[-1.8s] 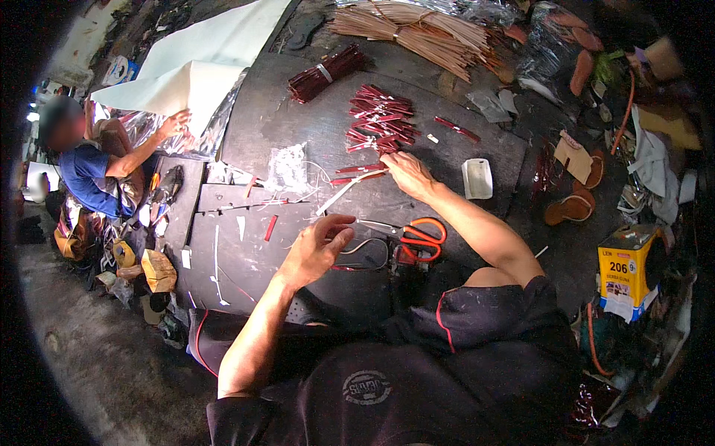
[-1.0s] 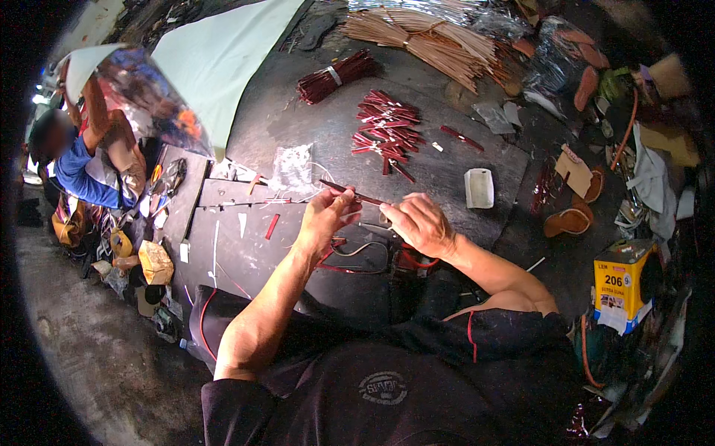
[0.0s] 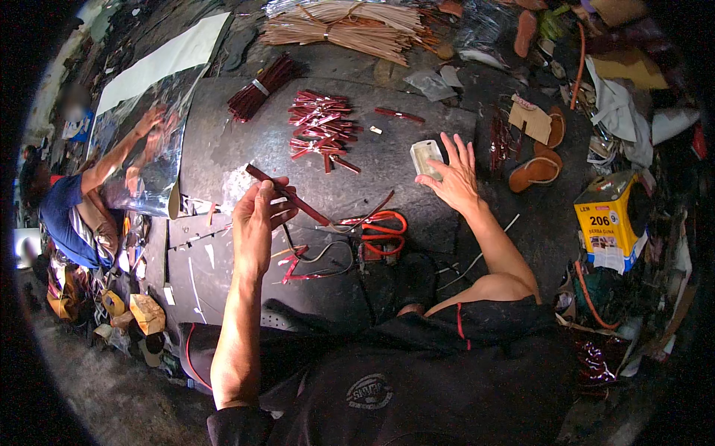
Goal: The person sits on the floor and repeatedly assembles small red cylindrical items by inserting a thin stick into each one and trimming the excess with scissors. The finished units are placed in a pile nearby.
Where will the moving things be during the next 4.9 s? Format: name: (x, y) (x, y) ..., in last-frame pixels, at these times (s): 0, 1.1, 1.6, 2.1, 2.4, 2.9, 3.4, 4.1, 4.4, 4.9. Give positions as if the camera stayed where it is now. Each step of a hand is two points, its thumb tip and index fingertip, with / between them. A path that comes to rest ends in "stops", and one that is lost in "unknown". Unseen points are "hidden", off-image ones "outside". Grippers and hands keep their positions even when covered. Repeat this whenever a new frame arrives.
dark red glossy strip: (288, 195) (322, 229) (329, 234) (328, 235) (316, 213) (388, 100) (413, 104) stops
left hand: (266, 182)/(285, 181) (301, 208)/(321, 216) (310, 210)/(325, 218) (309, 211)/(327, 221) (291, 197)/(311, 197) (298, 214)/(305, 204) (310, 273)/(307, 272) (302, 309)/(294, 309) (307, 319)/(298, 318) (304, 302)/(299, 294)
right hand: (418, 182)/(433, 164) (349, 237)/(325, 238) (350, 229)/(325, 229) (353, 234)/(331, 236) (349, 218)/(338, 203) (413, 109)/(410, 106) (358, 184)/(351, 165) (343, 178)/(335, 162) (347, 178)/(332, 161) (334, 145)/(318, 132)

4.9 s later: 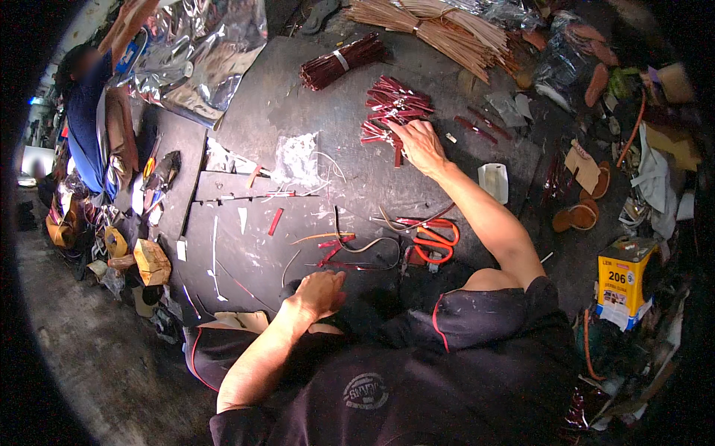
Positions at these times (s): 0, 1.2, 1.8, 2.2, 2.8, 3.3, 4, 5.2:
dark red glossy strip: hidden (392, 188) (403, 200) (410, 209) (414, 232) (412, 238) (412, 245) (480, 129)
left hand: (341, 293)/(337, 282) (391, 179)/(392, 169) (394, 177)/(400, 183) (402, 179)/(409, 187) (409, 204)/(414, 214) (406, 206)/(415, 220) (415, 214)/(416, 226) (386, 205)/(380, 187)
right hand: (406, 140)/(394, 122) (487, 206)/(504, 184) (480, 204)/(493, 184) (481, 202)/(498, 199) (437, 237)/(418, 234) (437, 255)/(416, 256) (438, 238)/(421, 236) (501, 138)/(506, 127)

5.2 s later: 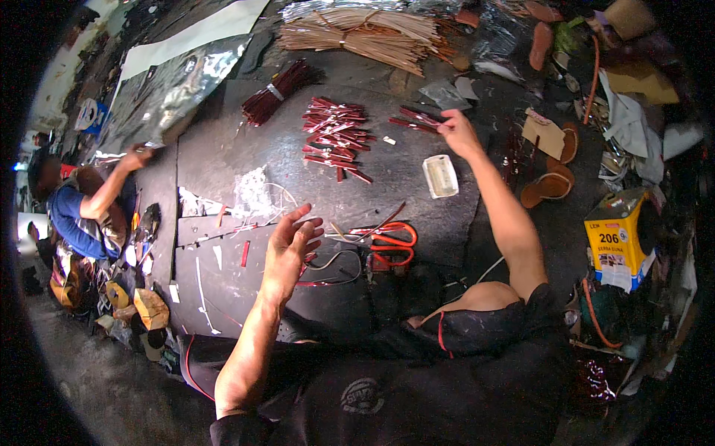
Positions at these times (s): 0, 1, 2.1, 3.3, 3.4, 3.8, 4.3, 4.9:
dark red glossy strip: hidden (321, 162) (180, 180) (186, 207) (194, 200) (209, 204) (218, 209) (250, 213)
left hand: (310, 224)/(310, 208) (259, 220)/(263, 194) (143, 182)/(162, 180) (175, 203)/(178, 191) (179, 197)/(185, 182) (187, 192)/(201, 183) (189, 190)/(209, 182) (217, 188)/(245, 183)
right hand: (439, 127)/(443, 114) (329, 152)/(327, 140) (222, 189)/(205, 158) (415, 128)/(418, 107) (438, 144)/(446, 126) (431, 202)/(443, 173) (428, 200)/(438, 175) (406, 172)/(398, 158)

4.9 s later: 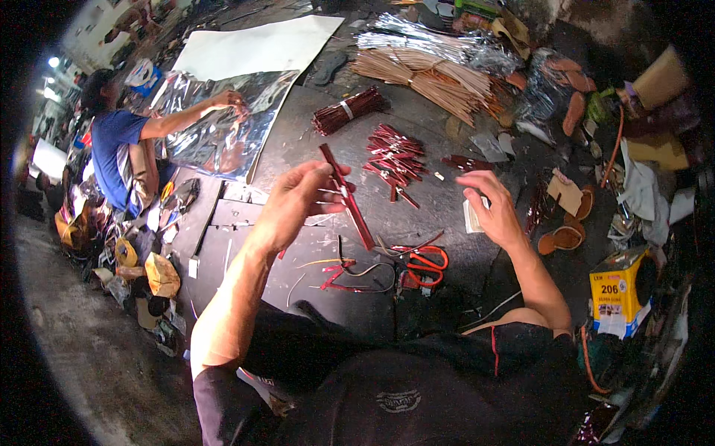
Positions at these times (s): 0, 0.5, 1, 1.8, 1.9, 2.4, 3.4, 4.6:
dark red glossy strip: (346, 196) (362, 230) (365, 232) (375, 247) (375, 240) (379, 235) (461, 177) hidden
dark red glossy strip: (407, 197) (407, 197) (407, 197) (407, 197) (407, 197) (407, 197) (407, 197) (389, 196)
left hand: (326, 166)/(345, 171) (349, 195)/(365, 209) (356, 195)/(371, 208) (370, 211)/(379, 224) (370, 204)/(380, 218) (371, 199)/(384, 213) (372, 217)/(371, 207) (365, 222)/(361, 215)
right hand: (465, 198)/(461, 186) (396, 224)/(363, 219) (396, 243)/(370, 242) (402, 240)/(379, 237) (403, 234)/(381, 231) (406, 246)/(387, 243) (481, 177)/(485, 168) (416, 212)/(407, 191)

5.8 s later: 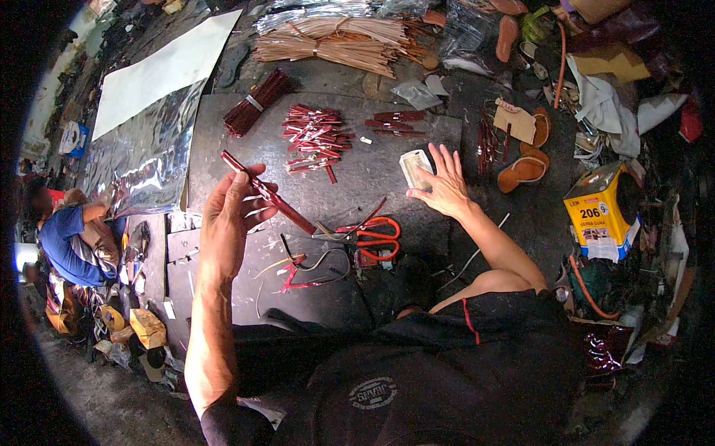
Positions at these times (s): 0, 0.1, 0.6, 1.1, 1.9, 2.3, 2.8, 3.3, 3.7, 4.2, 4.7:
dark red glossy strip: (268, 193) (270, 193) (283, 202) (302, 232) (306, 236) (309, 237) (305, 229) (304, 181) (400, 138) stops
left hand: (242, 173)/(263, 169) (244, 173)/(264, 168) (261, 177)/(285, 177) (292, 198)/(315, 203) (301, 193)/(324, 204) (305, 197)/(325, 208) (300, 189)/(321, 196) (272, 186)/(289, 178) (307, 213)/(310, 196) (278, 208)/(279, 198) (257, 229)/(257, 217)
right hand: (410, 196)/(418, 168) (411, 196)/(420, 170) (409, 188)/(424, 178) (344, 217)/(315, 221) (353, 228)/(327, 232) (350, 217)/(326, 219) (352, 227)/(330, 228) (354, 188)/(348, 174) (423, 130)/(423, 125) (349, 176)/(345, 159) (336, 164)/(322, 152)

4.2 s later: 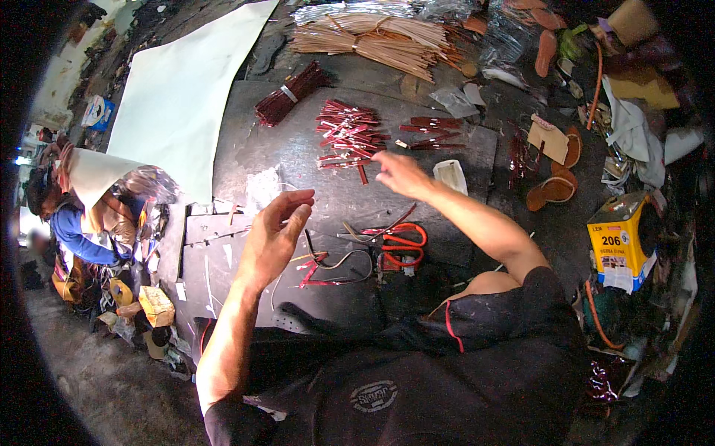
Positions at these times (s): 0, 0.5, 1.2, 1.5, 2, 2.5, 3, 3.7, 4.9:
dark red glossy strip: hidden (340, 159) (298, 186) (293, 188) (302, 192) (315, 197) (334, 207) (354, 231) (359, 231)
left hand: (310, 207)/(311, 197) (284, 226)/(285, 213) (298, 178)/(298, 171) (291, 180)/(291, 164) (297, 178)/(308, 175) (299, 179)/(317, 177) (312, 179)/(336, 186) (341, 200)/(355, 214) (347, 199)/(360, 214)
right hand: (380, 178)/(378, 160) (368, 164)/(355, 150) (364, 211)/(364, 174) (441, 170)/(449, 147) (445, 208)/(456, 182) (441, 205)/(453, 182) (442, 190)/(455, 184) (385, 235)/(355, 235) (385, 242)/(364, 247)

